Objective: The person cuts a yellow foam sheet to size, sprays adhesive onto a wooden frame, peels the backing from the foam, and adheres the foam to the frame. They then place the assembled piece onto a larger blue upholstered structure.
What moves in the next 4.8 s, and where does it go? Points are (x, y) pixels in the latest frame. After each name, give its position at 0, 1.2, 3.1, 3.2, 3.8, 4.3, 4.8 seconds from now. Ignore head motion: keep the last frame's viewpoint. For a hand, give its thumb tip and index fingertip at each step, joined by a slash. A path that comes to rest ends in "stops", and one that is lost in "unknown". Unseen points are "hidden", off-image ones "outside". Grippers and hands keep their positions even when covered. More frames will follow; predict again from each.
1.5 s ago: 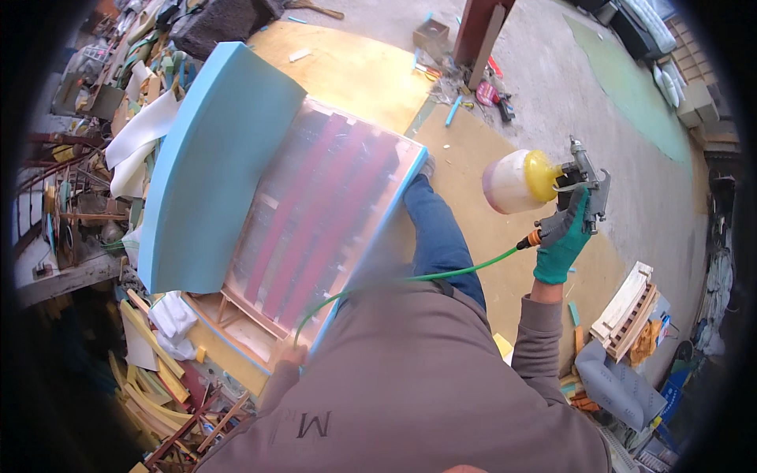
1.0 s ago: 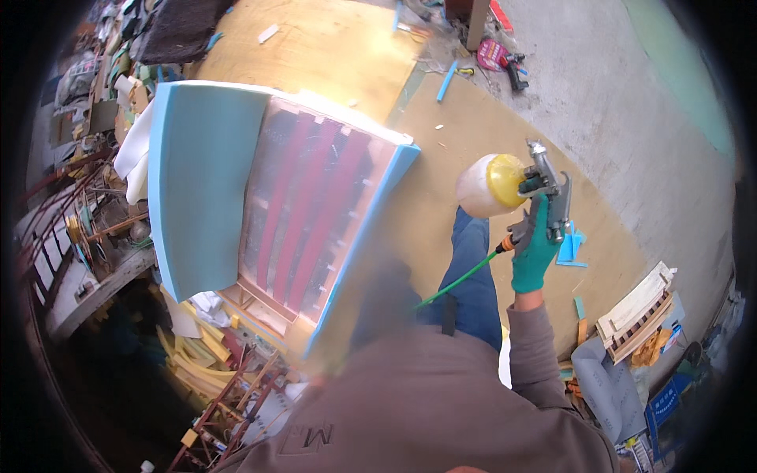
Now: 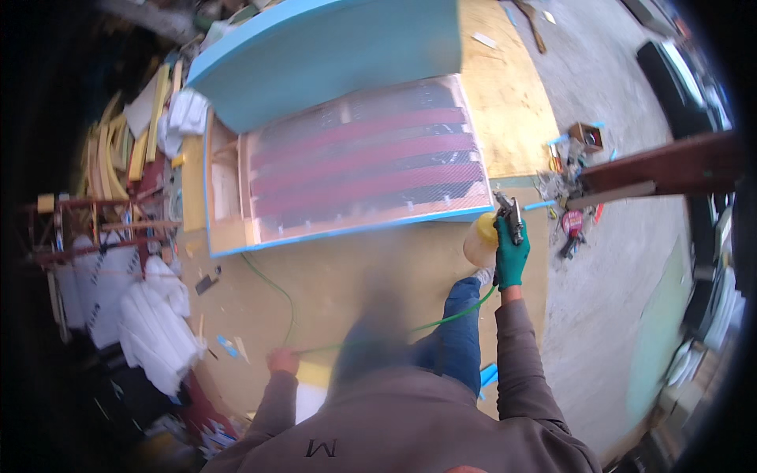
spray gun with yellow-lidded cup: (499, 227) (292, 169) (288, 200) (288, 201) (287, 230) (295, 244) (320, 249)
green air hose: (420, 329) (344, 333) (352, 346) (352, 346) (359, 360) (362, 372) (361, 381)
left hand: (296, 355)/(293, 352) (316, 374)/(318, 377) (324, 376)/(322, 378) (324, 376)/(322, 377) (323, 376)/(323, 378) (323, 378)/(321, 379) (311, 370)/(311, 372)
right hand: (500, 221)/(503, 215) (279, 160)/(290, 159) (276, 195)/(290, 194) (276, 197)/(291, 195) (278, 229)/(289, 224) (285, 242)/(294, 235) (314, 249)/(320, 241)

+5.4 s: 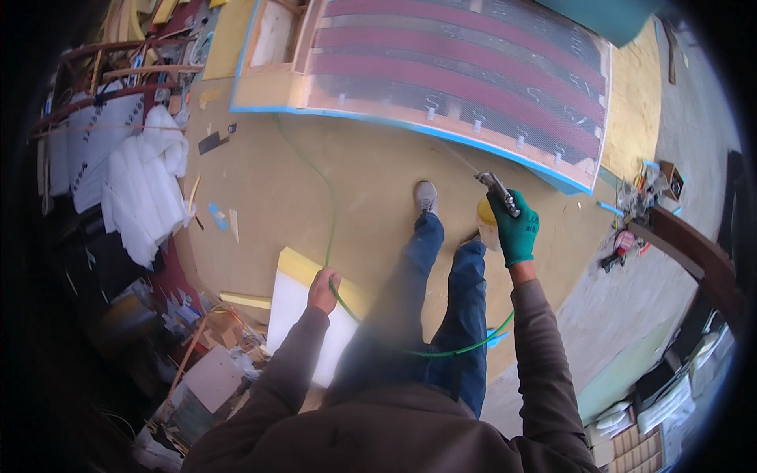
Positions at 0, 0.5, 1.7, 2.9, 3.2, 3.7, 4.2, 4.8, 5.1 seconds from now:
spray gun with yellow-lidded cup: (496, 203) (547, 244) (607, 263) (652, 202) (631, 237) (589, 267) (553, 245) (454, 189) (411, 174)
green air hose: (420, 354) (437, 356) (473, 332) (513, 289) (501, 317) (471, 348) (448, 356) (401, 345) (404, 345)
left hand: (336, 275)/(333, 275) (348, 267)/(344, 265) (359, 258)/(353, 255) (370, 263)/(363, 262) (367, 269)/(360, 268) (362, 278)/(357, 276) (354, 282)/(347, 279) (320, 289)/(317, 289) (320, 293)/(317, 294)
right hand: (490, 197)/(500, 194) (550, 237)/(553, 238) (617, 255)/(612, 259) (665, 191)/(657, 194) (640, 228)/(634, 233) (596, 259)/(594, 264) (557, 237)/(560, 240) (449, 184)/(459, 183) (404, 169)/(414, 165)

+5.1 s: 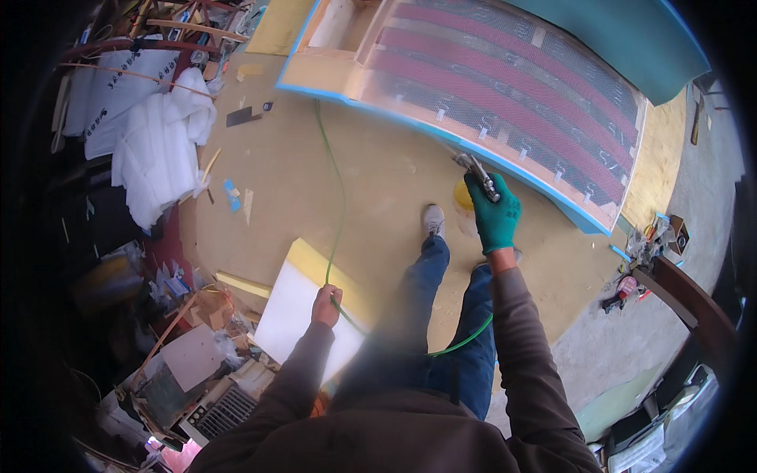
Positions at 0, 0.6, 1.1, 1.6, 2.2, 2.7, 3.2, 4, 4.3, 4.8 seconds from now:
spray gun with yellow-lidded cup: (473, 187) (534, 229) (598, 299) (617, 303) (573, 232) (500, 158) (469, 123) (568, 175) (611, 217) (643, 256)
green air hose: (428, 355) (440, 359) (471, 366) (488, 362) (448, 357) (416, 346) (401, 334) (441, 329) (473, 331) (512, 311)
left hand: (339, 290)/(334, 291) (352, 282)/(348, 281) (385, 272)/(378, 270) (389, 268)/(381, 267) (355, 281)/(351, 280) (338, 286)/(334, 287) (330, 274)/(327, 275) (347, 245)/(343, 248) (375, 238)/(368, 236) (387, 230)/(379, 228)
right hand: (469, 181)/(477, 179) (533, 220)/(538, 224) (607, 291)/(603, 296) (627, 295)/(621, 298) (581, 222)/(582, 225) (501, 148)/(510, 155) (462, 111)/(478, 123) (571, 162)/(574, 171) (618, 205)/(615, 214) (653, 246)/(646, 250)

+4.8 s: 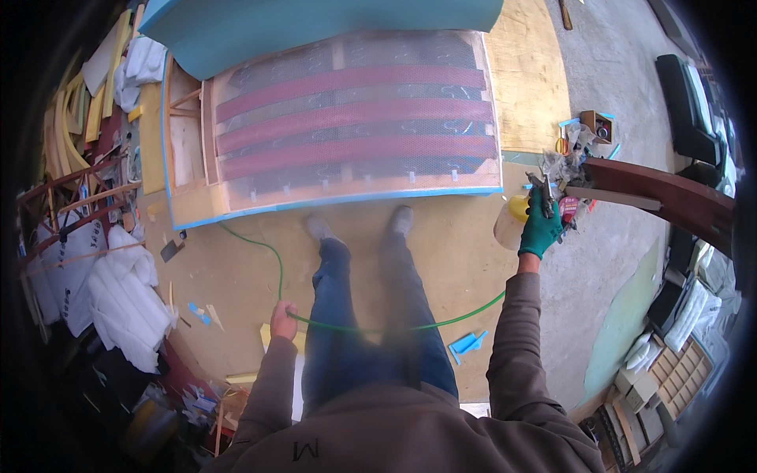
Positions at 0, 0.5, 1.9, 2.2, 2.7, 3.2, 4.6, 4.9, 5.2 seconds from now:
spray gun with yellow-lidded cup: (530, 205) (501, 174) (260, 136) (266, 117) (297, 105) (358, 99) (491, 119) (498, 115) (493, 110)
green air hose: (405, 329) (385, 323) (308, 331) (317, 303) (311, 291) (328, 298) (407, 277) (421, 271) (429, 265)
left hand: (293, 306)/(289, 305) (285, 298)/(283, 298) (277, 307)/(278, 307) (322, 296)/(324, 298) (315, 287)/(315, 289) (313, 289)/(312, 285) (329, 279)/(326, 280) (336, 282)/(332, 284) (340, 287)/(336, 288)
right hand: (534, 189)/(533, 195) (506, 158)/(506, 162) (252, 130)/(268, 131) (258, 110)/(269, 109) (293, 93)/(300, 97) (358, 86)/(362, 90) (501, 108)/(499, 112) (507, 103)/(507, 104) (500, 97)/(498, 103)

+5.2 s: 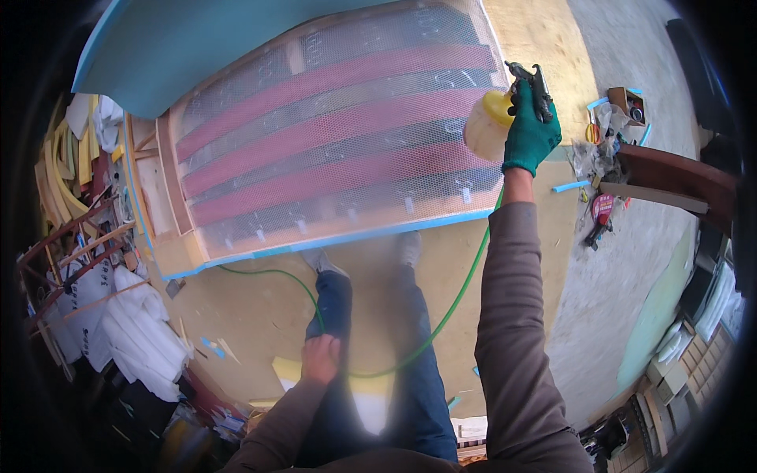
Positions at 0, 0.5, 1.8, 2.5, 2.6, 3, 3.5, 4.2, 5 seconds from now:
spray gun with yellow-lidded cup: (513, 103) (437, 87) (273, 301) (414, 315) (427, 319) (504, 326) (446, 328) (68, 278) (62, 236)
green air hose: (434, 336) (439, 346) (427, 413) (417, 419) (416, 417) (402, 397) (356, 361) (150, 280) (96, 246)
left hand: (336, 343)/(332, 343) (333, 353)/(332, 352) (320, 404)/(320, 403) (311, 403)/(309, 401) (308, 403)/(307, 401) (288, 403)/(287, 402) (239, 399)/(239, 399) (132, 389)/(123, 382) (178, 374)/(180, 372)
right hand: (523, 83)/(519, 91) (435, 69)/(440, 73) (264, 297)/(272, 288) (406, 307)/(419, 301) (421, 309)/(433, 303) (511, 313)/(513, 306) (450, 338)/(473, 308) (67, 285)/(64, 273) (65, 236)/(61, 231)

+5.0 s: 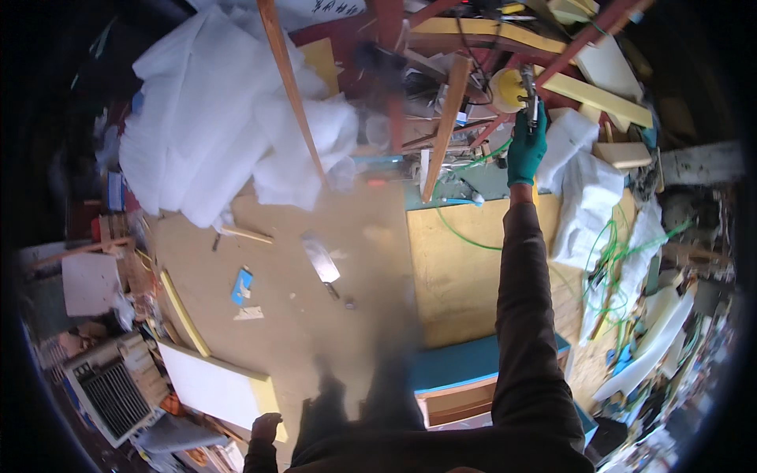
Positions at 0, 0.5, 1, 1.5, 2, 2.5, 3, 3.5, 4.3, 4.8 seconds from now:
green air hose: (444, 219) (482, 236) (482, 236) hidden hidden hidden hidden hidden hidden hidden
white foam slab with yellow edge: (221, 390) (221, 390) (221, 390) (221, 390) (221, 390) (235, 384) (220, 426) (210, 468) (188, 470) outside
left hand: (277, 420)/(279, 420) (298, 447)/(297, 441) (301, 396)/(306, 393) (304, 422)/(311, 418) (311, 423)/(318, 420) (301, 414)/(306, 409) (307, 414)/(312, 410) outside outside outside
right hand: (519, 115)/(534, 100) (502, 106)/(503, 99) (426, 246)/(416, 248) (174, 276)/(180, 272) (207, 346)/(211, 342) (213, 348)/(220, 340) (184, 387)/(196, 380) (201, 447)/(198, 435) outside/(211, 468) outside

